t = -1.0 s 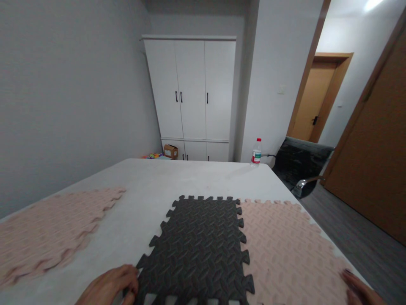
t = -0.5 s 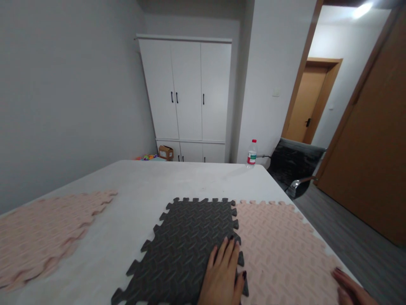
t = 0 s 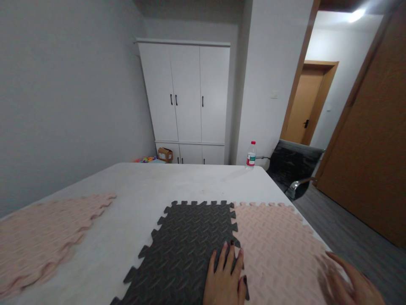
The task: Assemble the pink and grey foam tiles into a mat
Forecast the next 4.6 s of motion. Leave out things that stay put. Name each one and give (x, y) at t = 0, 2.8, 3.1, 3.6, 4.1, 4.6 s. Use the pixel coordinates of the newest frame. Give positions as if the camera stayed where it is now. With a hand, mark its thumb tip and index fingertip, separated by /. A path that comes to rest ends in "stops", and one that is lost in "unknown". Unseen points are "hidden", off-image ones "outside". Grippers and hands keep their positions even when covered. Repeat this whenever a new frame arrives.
pink foam tile: (44, 234) (140, 162) (231, 172) (248, 182) (254, 185) (254, 185)
left hand: (234, 278)/(245, 252) (122, 194)/(118, 195) (205, 191)/(205, 190) (232, 193)/(230, 192) (238, 201)/(236, 195) (239, 202)/(237, 198)
right hand: (329, 274)/(325, 258) (232, 194)/(229, 190) (270, 174)/(261, 175) (277, 185)/(277, 187) (284, 196)/(286, 193) (283, 197)/(285, 193)

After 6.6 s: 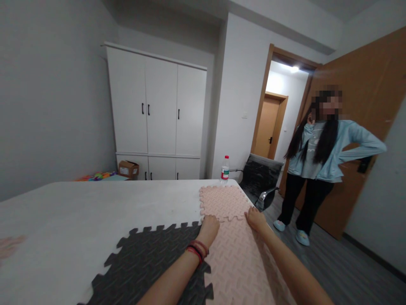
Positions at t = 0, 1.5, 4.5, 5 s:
pink foam tile: (6, 247) (6, 247) (175, 205) (175, 204)
left hand: (218, 231)/(216, 224) (214, 233)/(213, 225) (142, 218)/(138, 221) unknown
right hand: (246, 213)/(249, 210) (217, 215)/(219, 208) unknown

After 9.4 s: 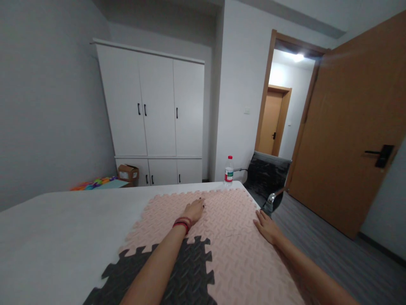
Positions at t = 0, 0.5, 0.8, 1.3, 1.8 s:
left hand: (205, 211)/(204, 205) (206, 206)/(205, 200) (210, 203)/(208, 197) (211, 202)/(209, 195) (219, 209)/(217, 199)

